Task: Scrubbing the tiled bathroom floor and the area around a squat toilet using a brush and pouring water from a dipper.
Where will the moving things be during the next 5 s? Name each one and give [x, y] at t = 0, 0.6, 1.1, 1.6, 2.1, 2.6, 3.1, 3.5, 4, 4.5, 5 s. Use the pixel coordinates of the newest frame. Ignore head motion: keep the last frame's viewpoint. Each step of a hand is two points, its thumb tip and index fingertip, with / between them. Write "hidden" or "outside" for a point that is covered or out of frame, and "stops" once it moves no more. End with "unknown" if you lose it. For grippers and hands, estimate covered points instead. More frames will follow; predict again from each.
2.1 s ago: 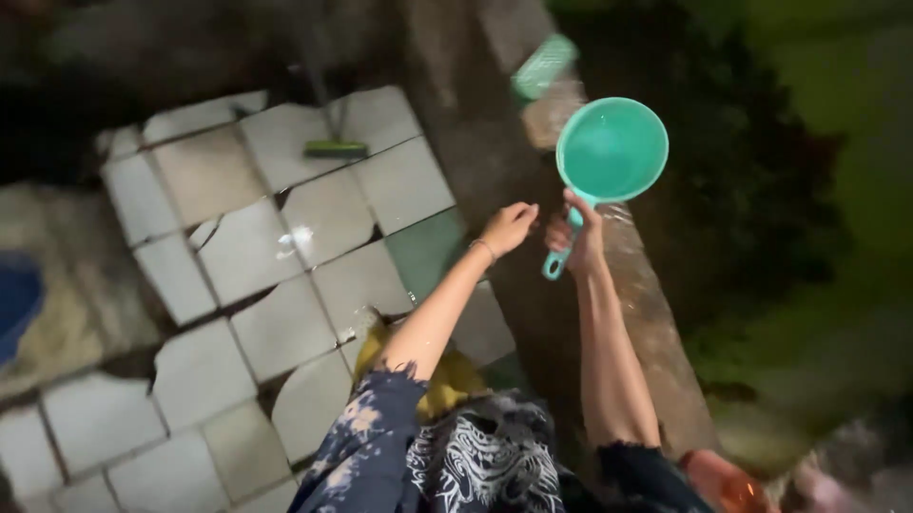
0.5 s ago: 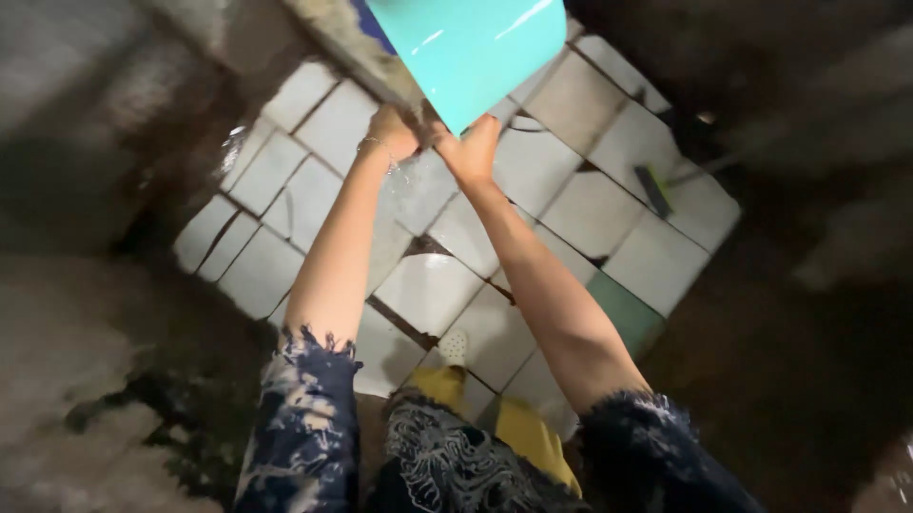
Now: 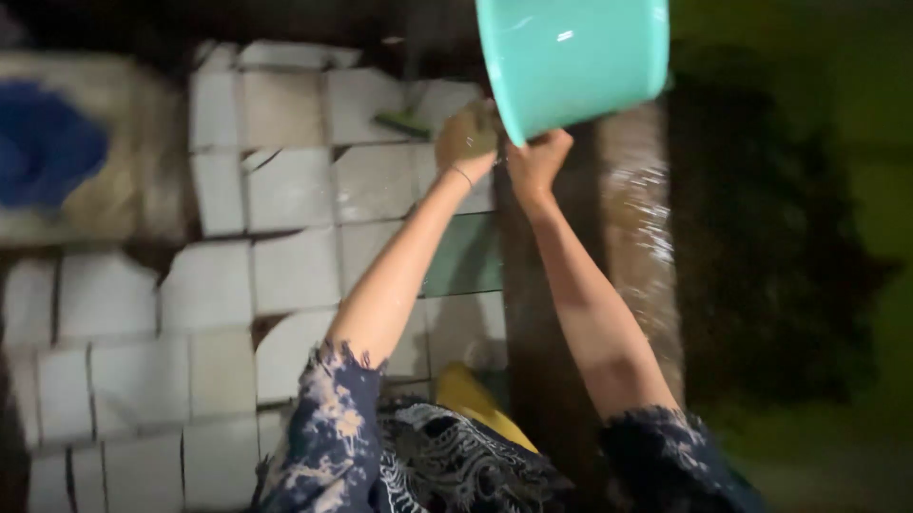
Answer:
mint green plastic dipper: [573, 60] [710, 276] [613, 245] [705, 76] [285, 33] [153, 148] [157, 225] [127, 158] [384, 24] [704, 172] [584, 290]
left hand: [491, 105]/[495, 118] [665, 228]/[671, 196] [650, 216]/[644, 198] [595, 147]/[591, 148] [275, 124]/[269, 114] [144, 191]/[127, 187] [115, 214]/[99, 216] [88, 157]/[73, 154] [370, 80]/[332, 62] [673, 200]/[675, 181] [618, 226]/[617, 199]
right hand: [511, 116]/[517, 119] [665, 294]/[684, 295] [593, 261]/[586, 271] [631, 128]/[635, 152] [251, 87]/[257, 96] [175, 186]/[193, 154] [198, 210]/[196, 226] [197, 173]/[197, 189] [445, 99]/[434, 97] [663, 212]/[679, 211] [563, 296]/[569, 303]

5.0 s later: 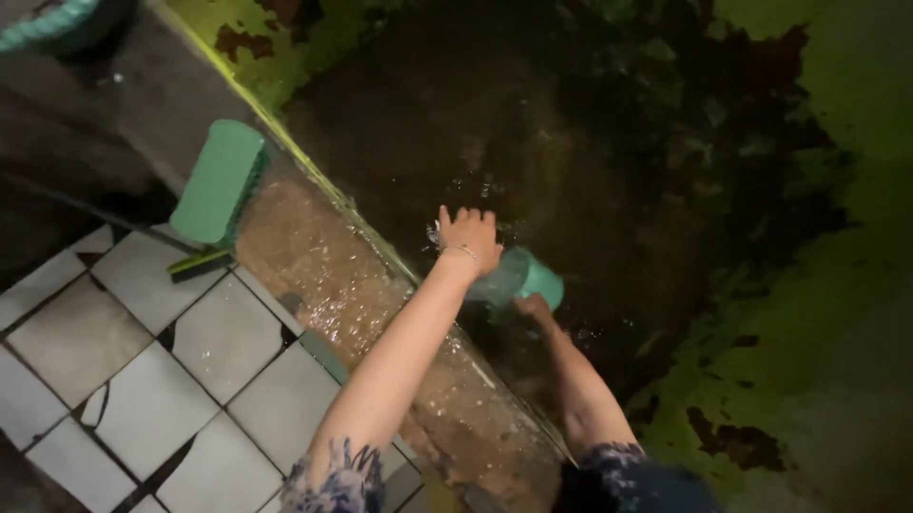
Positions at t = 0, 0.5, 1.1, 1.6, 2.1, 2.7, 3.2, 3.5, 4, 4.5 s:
mint green plastic dipper: [525, 279] [544, 126] [498, 289] [572, 509] outside outside outside outside outside outside
left hand: [495, 252]/[482, 220] [508, 220]/[506, 198] [451, 340]/[456, 328] [501, 508]/[494, 505] outside outside outside outside outside outside/[479, 496]
right hand: [508, 299]/[519, 298] [524, 192]/[526, 203] [449, 346]/[450, 372] outside outside outside outside outside outside outside

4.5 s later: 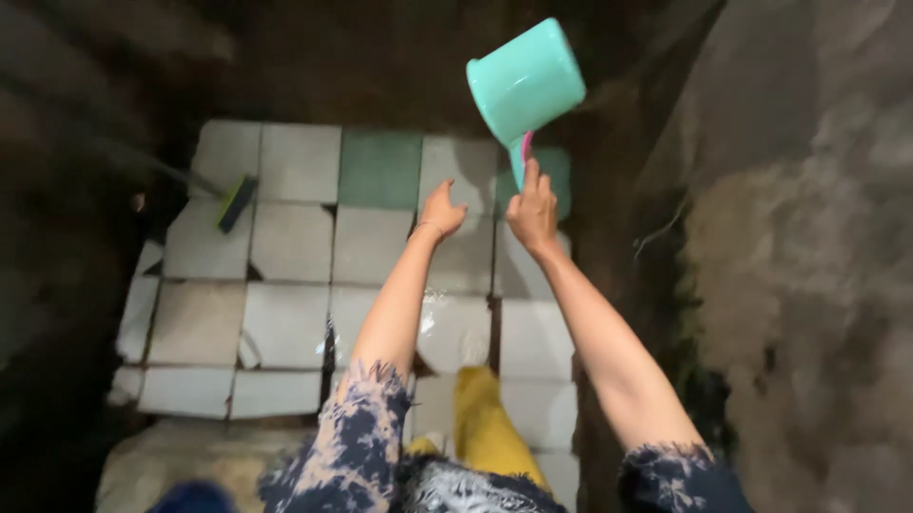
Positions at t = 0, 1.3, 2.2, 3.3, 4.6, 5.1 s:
mint green plastic dipper: [525, 83] outside outside [585, 68] outside outside
left hand: [466, 203]/[450, 175] outside outside [483, 72]/[478, 66] [334, 53]/[318, 45] [260, 68]/[243, 63]
right hand: [525, 192]/[533, 152] outside outside [581, 73]/[580, 79] [396, 8]/[403, 15] outside

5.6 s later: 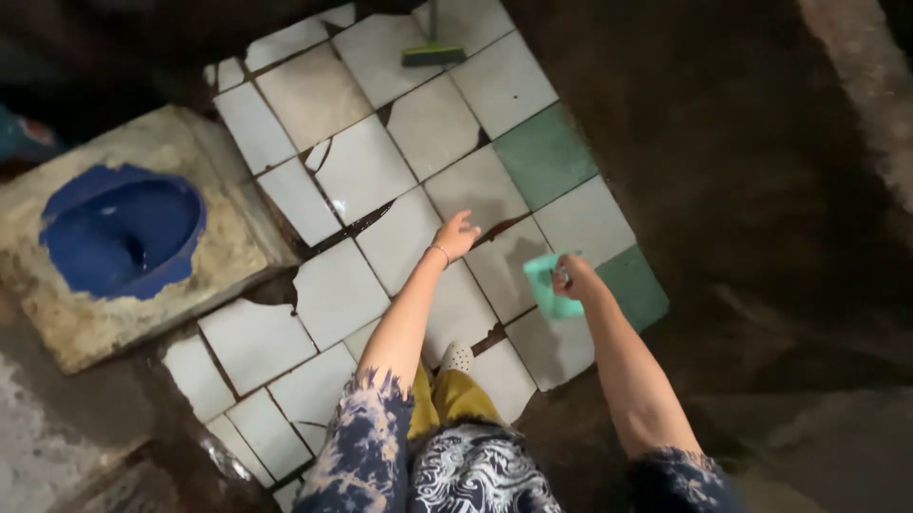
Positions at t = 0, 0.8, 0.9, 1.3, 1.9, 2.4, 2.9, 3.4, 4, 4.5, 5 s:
mint green plastic dipper: [551, 285] [570, 156] [598, 155] [870, 213] outside [902, 173] [824, 148] outside outside outside outside
long-handled floor brush with green head: [432, 14] [432, 14] [432, 14] [432, 14] [432, 14] [432, 14] [432, 14] [432, 14] [432, 14] [432, 14] outside
left hand: [480, 228]/[469, 208] [456, 215]/[450, 198] [476, 216]/[472, 200] [636, 262]/[640, 243] [893, 169]/[911, 143] [847, 123]/[842, 96] [846, 129]/[843, 97] [854, 124]/[879, 67] [794, 172]/[816, 111] outside outside
right hand: [554, 261]/[559, 265] [555, 193]/[557, 190] [576, 200]/[581, 198] [778, 267]/[767, 265] outside [833, 215]/[860, 203] [795, 183]/[787, 189] outside [891, 199]/[855, 202] outside outside

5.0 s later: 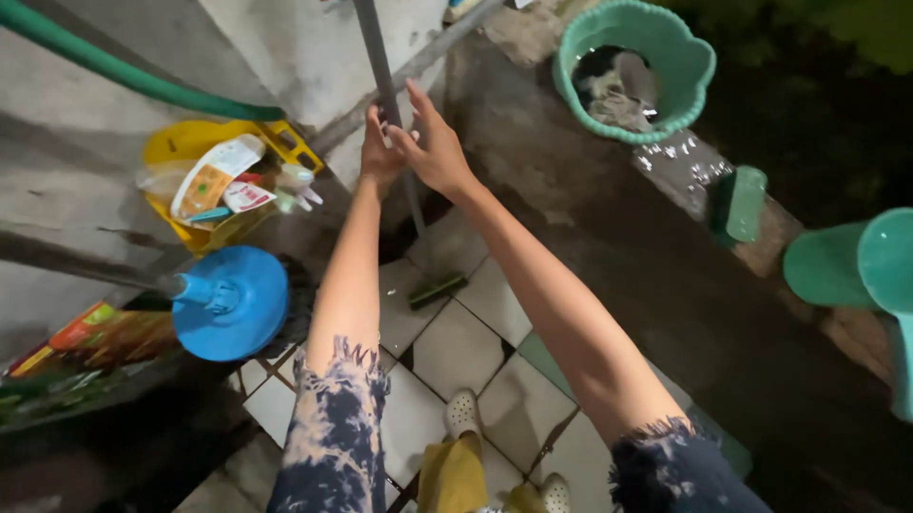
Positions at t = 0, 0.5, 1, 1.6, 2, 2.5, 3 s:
long-handled floor brush with green head: [385, 93] [602, 270] [813, 500] [799, 496] [807, 479] outside [809, 488]
left hand: [411, 131]/[384, 98] [598, 276]/[587, 274] [791, 489]/[758, 475] [729, 462]/[727, 459] [736, 446]/[741, 443] outside [726, 455]/[740, 446]
right hand: [392, 130]/[411, 78] [652, 237]/[631, 268] outside outside outside outside outside

